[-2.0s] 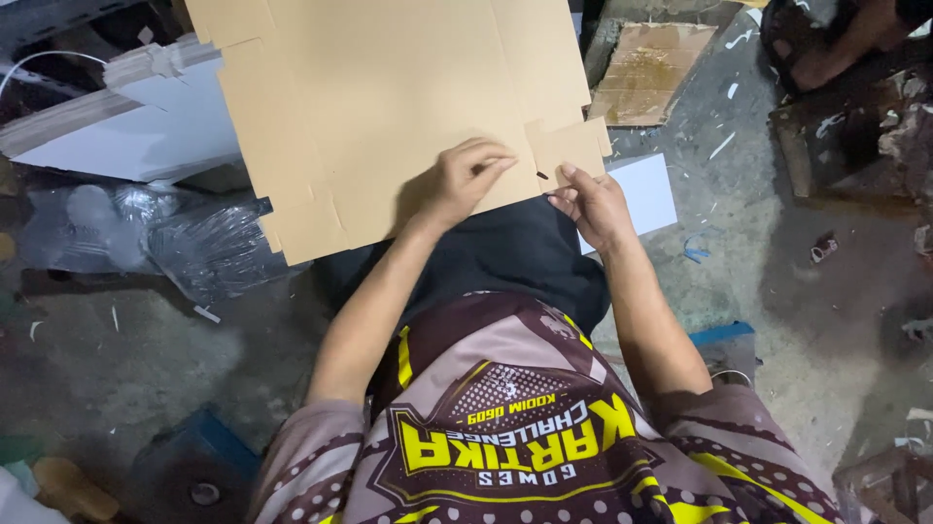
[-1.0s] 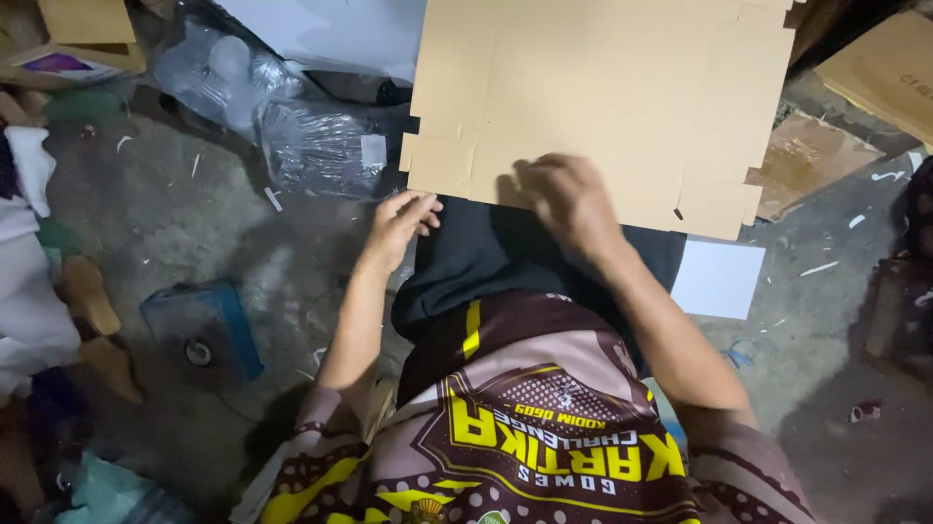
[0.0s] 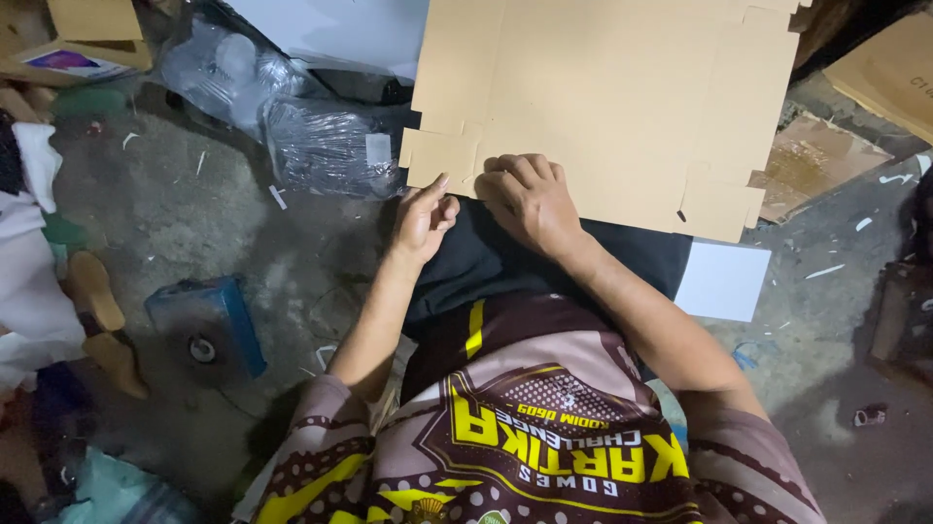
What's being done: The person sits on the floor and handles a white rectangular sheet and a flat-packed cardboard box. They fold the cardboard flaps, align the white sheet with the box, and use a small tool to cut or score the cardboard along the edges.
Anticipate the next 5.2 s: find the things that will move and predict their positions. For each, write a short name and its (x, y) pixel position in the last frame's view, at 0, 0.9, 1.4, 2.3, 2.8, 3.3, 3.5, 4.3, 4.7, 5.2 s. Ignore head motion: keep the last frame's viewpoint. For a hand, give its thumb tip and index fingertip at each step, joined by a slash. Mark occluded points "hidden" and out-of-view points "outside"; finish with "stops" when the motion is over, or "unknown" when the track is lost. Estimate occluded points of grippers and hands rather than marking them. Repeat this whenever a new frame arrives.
flat die-cut cardboard box blank: (598, 102) (596, 101) (598, 101) (595, 100) (595, 99) (599, 104) (593, 103) (581, 134) (595, 124) (599, 97)
left hand: (450, 179)/(447, 192) (451, 170)/(439, 196) (449, 174)/(437, 200) (449, 180)/(445, 193) (393, 154)/(387, 144) (533, 234)/(547, 168) (534, 221)/(549, 161) (511, 263)/(530, 214) (520, 254)/(535, 210) (556, 152)/(509, 127)
right hand: (488, 204)/(485, 178) (471, 190)/(486, 170) (478, 178)/(482, 174) (497, 173)/(498, 168) (838, 206)/(830, 197) (653, 224)/(684, 183) (614, 232)/(622, 175) (600, 283)/(604, 230) (607, 277)/(610, 228) (639, 170)/(644, 167)

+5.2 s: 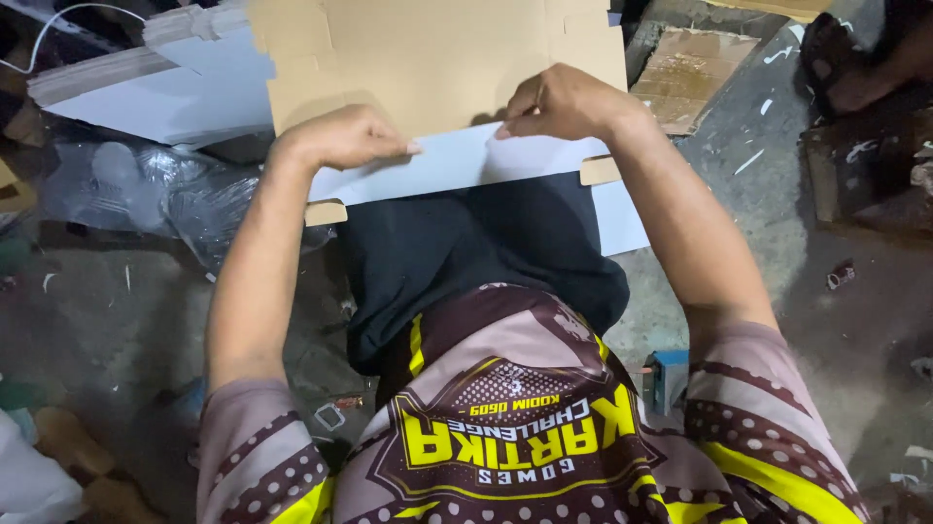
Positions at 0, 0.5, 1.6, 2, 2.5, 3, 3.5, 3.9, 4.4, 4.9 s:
left hand: (419, 151)/(363, 145) (419, 138)/(407, 99) (420, 137)/(403, 102) (442, 163)/(432, 129) (416, 208)/(379, 171) (449, 171)/(411, 126) (545, 156)/(544, 115) (544, 167)/(550, 159) (546, 173)/(548, 175) (551, 177)/(562, 114)
right hand: (502, 140)/(509, 135) (491, 127)/(493, 71) (530, 212)/(556, 158) (452, 206)/(464, 149) (458, 201)/(466, 149) (507, 231)/(509, 181) (608, 208)/(611, 168) (597, 193)/(604, 154) (569, 197)/(571, 133) (553, 182)/(554, 123)

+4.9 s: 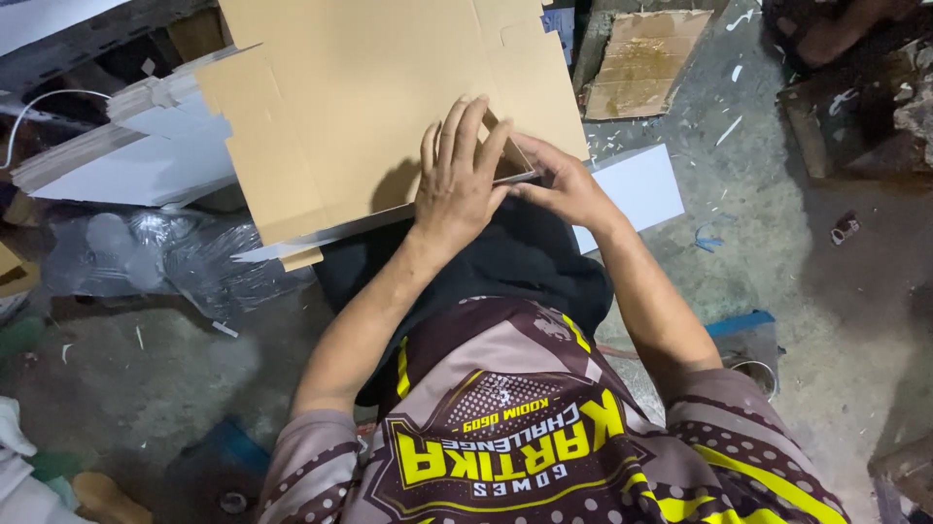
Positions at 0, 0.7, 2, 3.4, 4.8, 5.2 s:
left hand: (511, 184)/(505, 124) (508, 186)/(501, 170) (497, 191)/(493, 186) (499, 194)/(499, 188) (480, 205)/(480, 149) (480, 203)/(473, 146)
right hand: (513, 189)/(504, 132) (517, 189)/(507, 166) (520, 186)/(526, 179) (521, 185)/(521, 178) (511, 186)/(508, 155) (517, 166)/(513, 157)

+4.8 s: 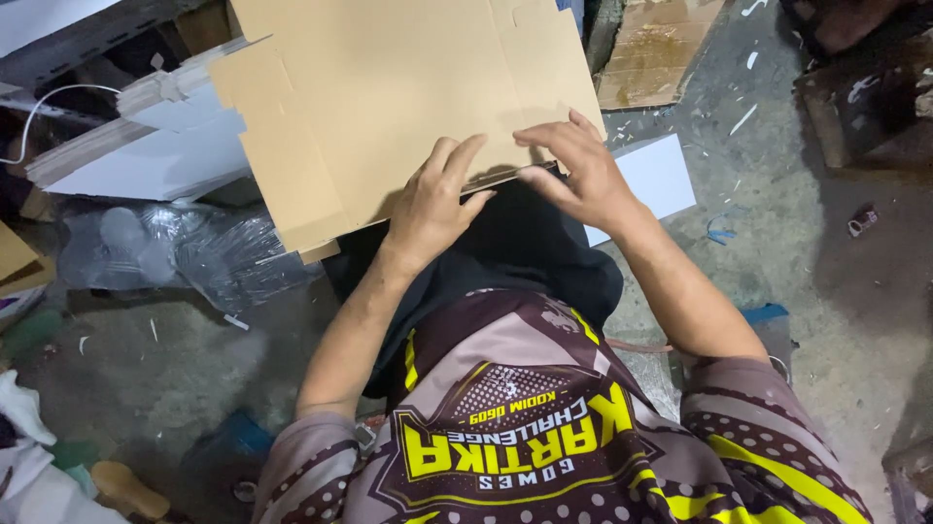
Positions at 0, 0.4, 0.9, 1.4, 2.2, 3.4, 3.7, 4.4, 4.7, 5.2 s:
flat die-cut cardboard box blank: (414, 105) (411, 104) (404, 101) (376, 99) (376, 93) (383, 100) (387, 96) (396, 91) (398, 95) (383, 108)
left hand: (485, 196)/(484, 139) (484, 195)/(477, 137) (484, 193)/(475, 179) (327, 259)/(328, 255) (318, 270)/(293, 245) (354, 230)/(348, 245) (360, 239)/(358, 238) (362, 240)/(352, 241) (362, 242)/(352, 239) (385, 230)/(376, 185)
right hand: (516, 177)/(513, 145) (522, 156)/(518, 147) (553, 125)/(544, 116) (416, 222)/(405, 196) (350, 227)/(361, 230) (349, 237)/(355, 222) (343, 239)/(355, 237) (333, 246)/(345, 243) (336, 248)/(340, 239) (508, 97)/(513, 65)

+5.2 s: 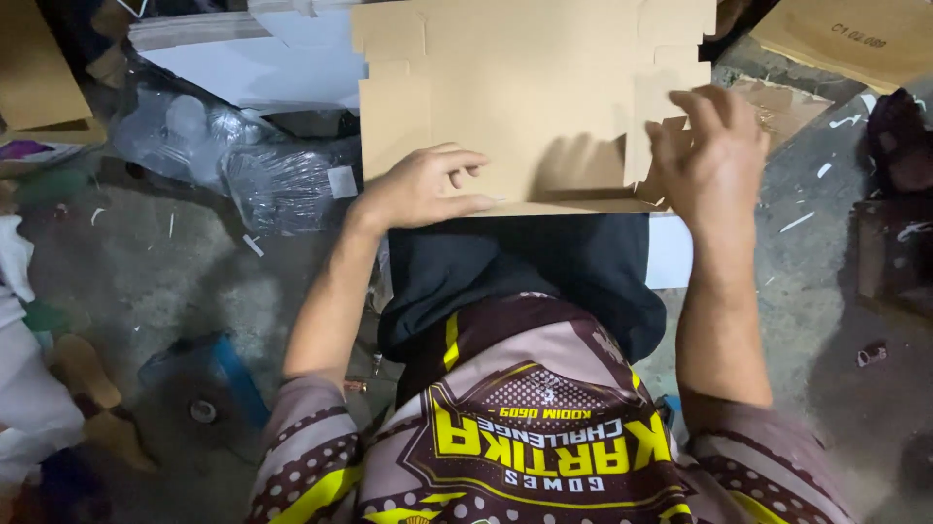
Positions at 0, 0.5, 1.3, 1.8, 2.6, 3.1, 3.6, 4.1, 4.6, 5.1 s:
flat die-cut cardboard box blank: (534, 95) (538, 95) (545, 100) (531, 117) (539, 89) (523, 68) (523, 82) (524, 87) (521, 122) (512, 127)
left hand: (487, 207)/(488, 163) (441, 152)/(460, 126) (378, 179)/(370, 182) (387, 261)/(363, 238) (412, 132)/(395, 90) (556, 201)/(555, 143) (523, 289)/(541, 232) (503, 275)/(538, 238) (523, 318)/(527, 283) (604, 156)/(604, 114)
right hand: (651, 126)/(667, 99) (682, 143)/(678, 107) (703, 165)/(721, 125) (669, 256)/(714, 236) (755, 133)/(774, 109) outside (650, 16)/(653, 2) (689, 26)/(687, 7) (669, 57)/(673, 24) (621, 62)/(650, 24)

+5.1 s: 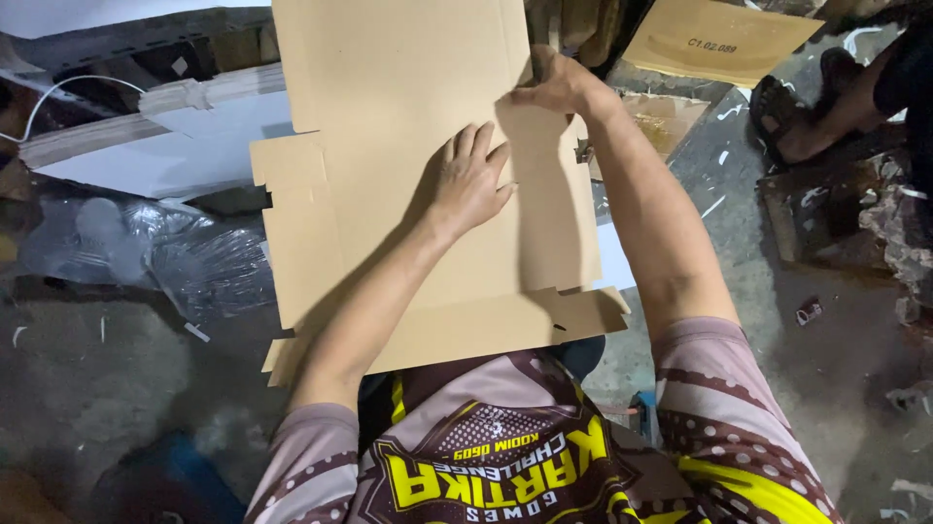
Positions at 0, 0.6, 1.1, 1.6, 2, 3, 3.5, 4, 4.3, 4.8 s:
flat die-cut cardboard box blank: (423, 175) (422, 175) (423, 173) (423, 172) (421, 171) (422, 170) (431, 165) (444, 170) stops
left hand: (515, 186)/(504, 149) (517, 183)/(507, 144) (521, 141)/(525, 124) (523, 137)/(525, 118) (524, 138)/(524, 119) (511, 122)/(516, 122) (328, 104)/(325, 104) (245, 145)/(247, 154) (282, 121)/(288, 130) (268, 118)/(283, 121)
right hand: (508, 101)/(527, 63) (517, 110)/(536, 101) (521, 77)/(533, 99) (526, 74)/(535, 99) (524, 76)/(544, 96) (523, 82)/(537, 100) (541, 80)/(547, 67) (436, 135)/(422, 118) (358, 145)/(354, 143) (351, 144)/(343, 140)

